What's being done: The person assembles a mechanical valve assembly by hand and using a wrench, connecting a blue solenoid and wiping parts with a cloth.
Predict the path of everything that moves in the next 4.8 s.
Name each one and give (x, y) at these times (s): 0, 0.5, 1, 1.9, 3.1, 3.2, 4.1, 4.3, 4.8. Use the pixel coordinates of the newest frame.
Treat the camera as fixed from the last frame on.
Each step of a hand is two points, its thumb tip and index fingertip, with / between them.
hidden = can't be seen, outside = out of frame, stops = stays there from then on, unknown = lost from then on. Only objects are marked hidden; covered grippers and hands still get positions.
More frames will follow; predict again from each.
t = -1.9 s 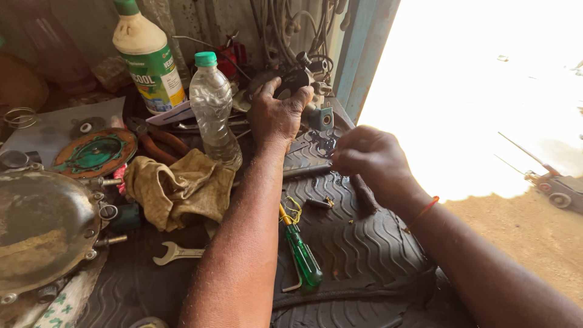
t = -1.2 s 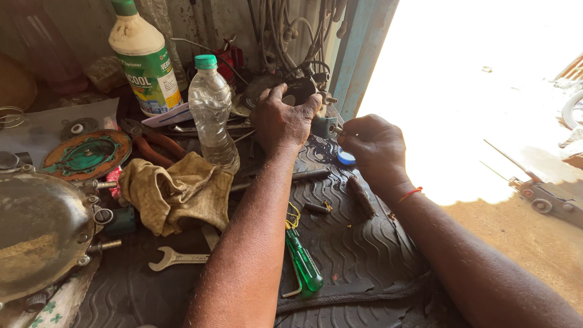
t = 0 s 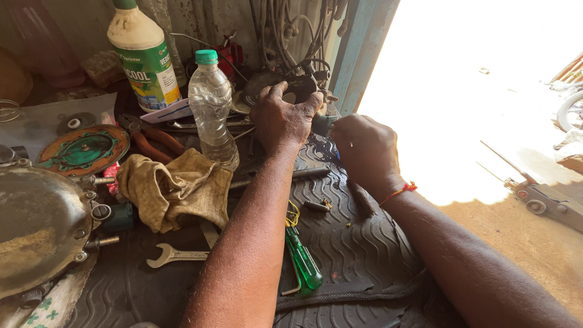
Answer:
right hand: (334, 131)/(337, 130) (331, 125)/(340, 129) (329, 130)/(344, 139) (325, 129)/(341, 133) (328, 124)/(342, 132) (329, 116)/(343, 134) (333, 127)/(340, 125) (330, 124)/(346, 133) (334, 118)/(347, 132)

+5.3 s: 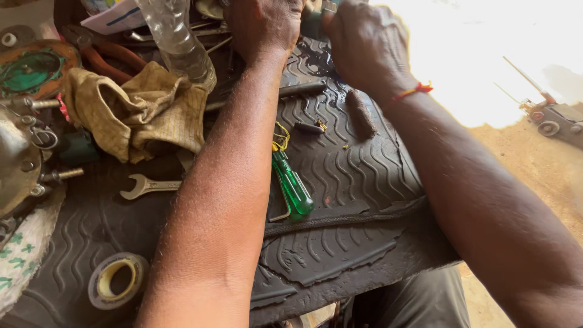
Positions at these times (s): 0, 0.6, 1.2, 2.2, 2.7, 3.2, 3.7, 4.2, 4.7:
right hand: (323, 30)/(338, 31) (325, 37)/(341, 46) (326, 42)/(336, 64) (325, 29)/(335, 56) (322, 46)/(337, 63) (323, 40)/(334, 62) (321, 41)/(327, 65) (325, 51)/(339, 66) (320, 50)/(337, 57)

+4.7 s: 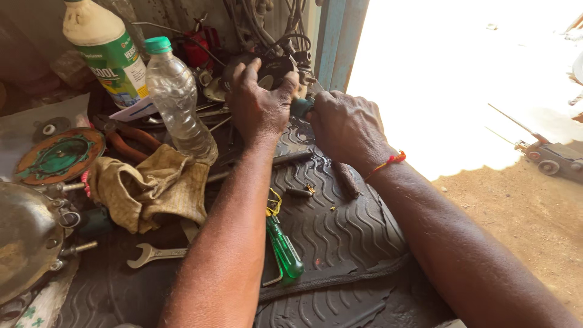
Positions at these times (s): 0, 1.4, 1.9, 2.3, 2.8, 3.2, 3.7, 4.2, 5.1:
tan cloth rag: (148, 187) (148, 187) (148, 187) (131, 101) outside outside outside (76, 173) (247, 252)
roll of thread seal tape: (130, 327) (130, 327) (130, 327) (130, 327) outside (150, 308) (279, 102) (280, 107) (280, 107)
small black connector with yellow wire: (299, 192) (299, 192) (299, 192) (299, 192) (299, 192) (299, 192) (299, 192) (299, 192) (258, 171)
left hand: (298, 76)/(258, 62) (348, 53)/(315, 19) (73, 127)/(95, 89) outside outside outside outside (64, 174)/(52, 158) (226, 216)/(215, 194)
right hand: (309, 114)/(326, 118) (348, 148)/(341, 141) (154, 224)/(133, 181) (87, 92)/(86, 72) outside outside/(123, 298) (271, 114)/(279, 86) (285, 156)/(289, 150) (250, 171)/(247, 172)

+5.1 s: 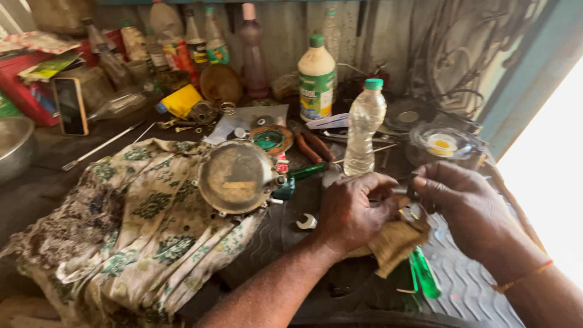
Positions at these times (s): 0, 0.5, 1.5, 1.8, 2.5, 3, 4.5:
tan cloth rag: (396, 241) (384, 244) (351, 259) (387, 220) (373, 248) (440, 230) (469, 225)
round metal valve assembly with blue solenoid: (237, 177) (237, 177) (237, 177) (237, 177) (258, 178) (255, 177) (335, 222)
steel open-end wrench: (308, 221) (308, 221) (308, 221) (308, 221) (339, 223) (389, 195) (383, 198)
green-handled screwdriver: (423, 272) (423, 272) (423, 272) (423, 272) (428, 288) (485, 261) (502, 263)
small hex key: (412, 286) (412, 286) (412, 286) (412, 286) (422, 266) (428, 253) hidden
small black connector with yellow wire: (407, 190) (384, 163) hidden hidden hidden hidden hidden
left hand: (405, 203)/(394, 188) (381, 178)/(376, 174) (194, 130)/(183, 126) (214, 184)/(201, 169) (229, 165)/(229, 161) (220, 167)/(224, 164) (271, 192)/(279, 190)
right hand: (419, 182)/(412, 184) (394, 191)/(388, 189) (351, 253)/(356, 229) (399, 201)/(391, 197) (363, 249)/(376, 232) (420, 213)/(423, 192) (374, 250)/(377, 224)

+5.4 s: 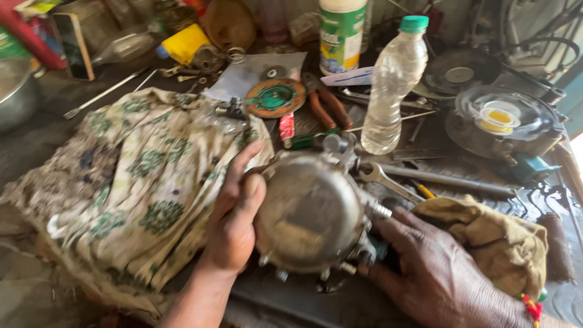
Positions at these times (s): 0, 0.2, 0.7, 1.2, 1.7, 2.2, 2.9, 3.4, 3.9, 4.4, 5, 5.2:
round metal valve assembly with blue solenoid: (308, 212) (315, 193) (311, 189) (319, 196) (265, 210) (282, 215) (271, 198) (273, 182) (284, 177) (287, 175) (275, 186) (283, 186)
left hand: (258, 183)/(261, 147) (263, 165)/(270, 140) (255, 176)/(264, 123) (295, 209)/(273, 133) (265, 255)/(228, 201) (286, 280)/(282, 251) (249, 228)/(238, 177) (260, 180)/(260, 164) (267, 171)/(264, 164) (272, 171)/(259, 165) (264, 169)/(258, 163) (272, 178)/(269, 168)
right hand: (363, 266)/(367, 218) (367, 259)/(371, 218) (383, 245)/(386, 205) (389, 233)/(387, 201) (385, 231)/(388, 208) (377, 236)/(381, 221) (373, 241)/(377, 229) (371, 243)/(375, 232) (334, 277)/(352, 254) (305, 281)/(336, 243) (288, 271)/(327, 253) (284, 276)/(321, 249)

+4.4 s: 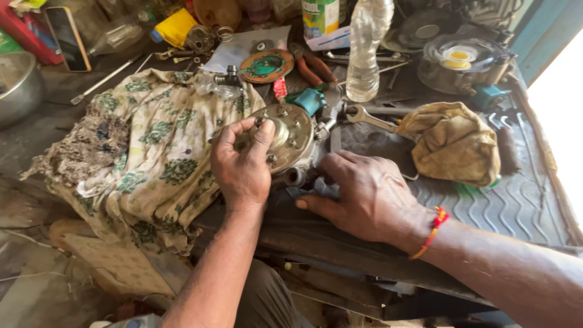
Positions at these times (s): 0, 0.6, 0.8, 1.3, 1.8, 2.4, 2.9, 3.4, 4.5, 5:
tan cloth rag: (451, 143) (451, 143) (451, 143) (451, 143) (451, 143) (451, 143) (451, 143) (451, 143) (427, 167) (402, 151)
round metal valve assembly with blue solenoid: (278, 138) (272, 147) (279, 146) (277, 138) (278, 146) (270, 130) (272, 128) (269, 131) (271, 126) (273, 122)
left hand: (266, 126)/(254, 125) (259, 127)/(252, 125) (266, 136)/(262, 128) (260, 131)/(248, 127) (297, 110)/(290, 127) (266, 106)/(257, 83) (262, 96)/(252, 75) (258, 96)/(250, 77) (270, 93)/(266, 77) (270, 82)/(271, 71)
right hand: (304, 208)/(326, 177) (289, 201)/(319, 191) (286, 204)/(314, 188) (310, 181)/(328, 159) (315, 177)/(335, 158) (318, 168)/(318, 144) (309, 171)/(326, 150) (307, 173)/(325, 148) (396, 120)/(402, 116) (321, 155)/(313, 143)

